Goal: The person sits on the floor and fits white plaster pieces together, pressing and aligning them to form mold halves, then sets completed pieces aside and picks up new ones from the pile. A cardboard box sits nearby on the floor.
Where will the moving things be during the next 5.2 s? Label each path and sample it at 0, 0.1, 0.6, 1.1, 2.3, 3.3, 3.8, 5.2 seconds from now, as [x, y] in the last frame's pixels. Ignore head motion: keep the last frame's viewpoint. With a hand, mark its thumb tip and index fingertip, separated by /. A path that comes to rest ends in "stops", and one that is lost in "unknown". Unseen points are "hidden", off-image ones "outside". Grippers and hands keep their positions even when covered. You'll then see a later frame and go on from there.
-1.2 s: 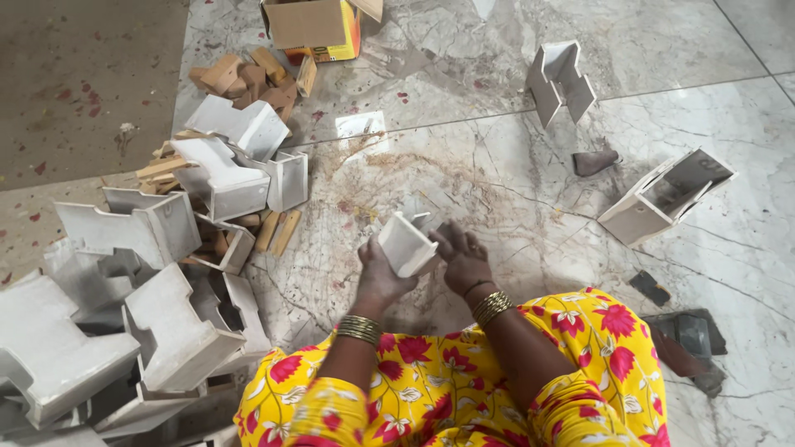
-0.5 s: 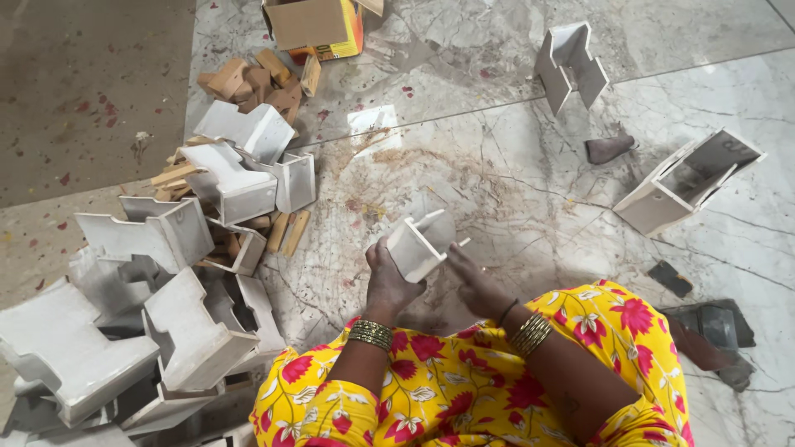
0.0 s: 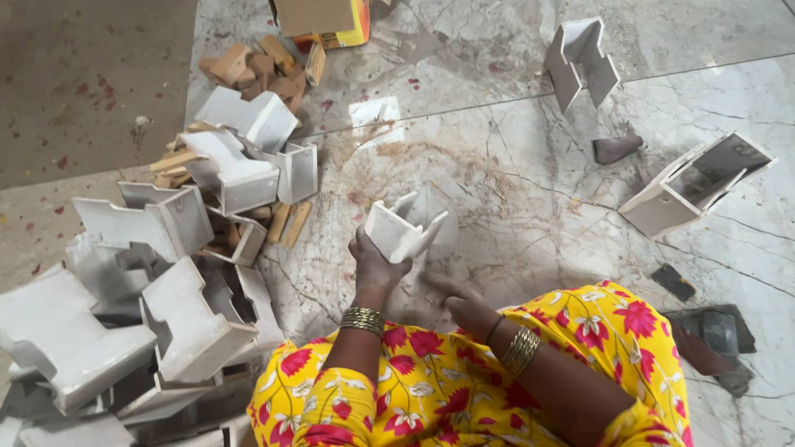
small white open-sided box piece: [401, 230] [403, 229] [407, 232] [402, 252] [422, 249] [410, 246] stops
small dark sandpaper piece: [436, 284] [463, 256] [456, 224] hidden hidden [446, 218] [443, 220] [433, 219]
left hand: [413, 262]/[360, 222] [411, 263]/[359, 222] [429, 260]/[373, 236] [407, 257]/[366, 267] [429, 290]/[382, 223] [410, 260]/[353, 229] [416, 259]/[353, 231] [424, 257]/[359, 231]
right hand: [452, 290]/[435, 271] [458, 275]/[447, 247] [453, 256]/[439, 218] [441, 274]/[434, 227] [451, 245]/[446, 228] [454, 220]/[443, 216] [455, 214]/[441, 218] [447, 213]/[436, 217]

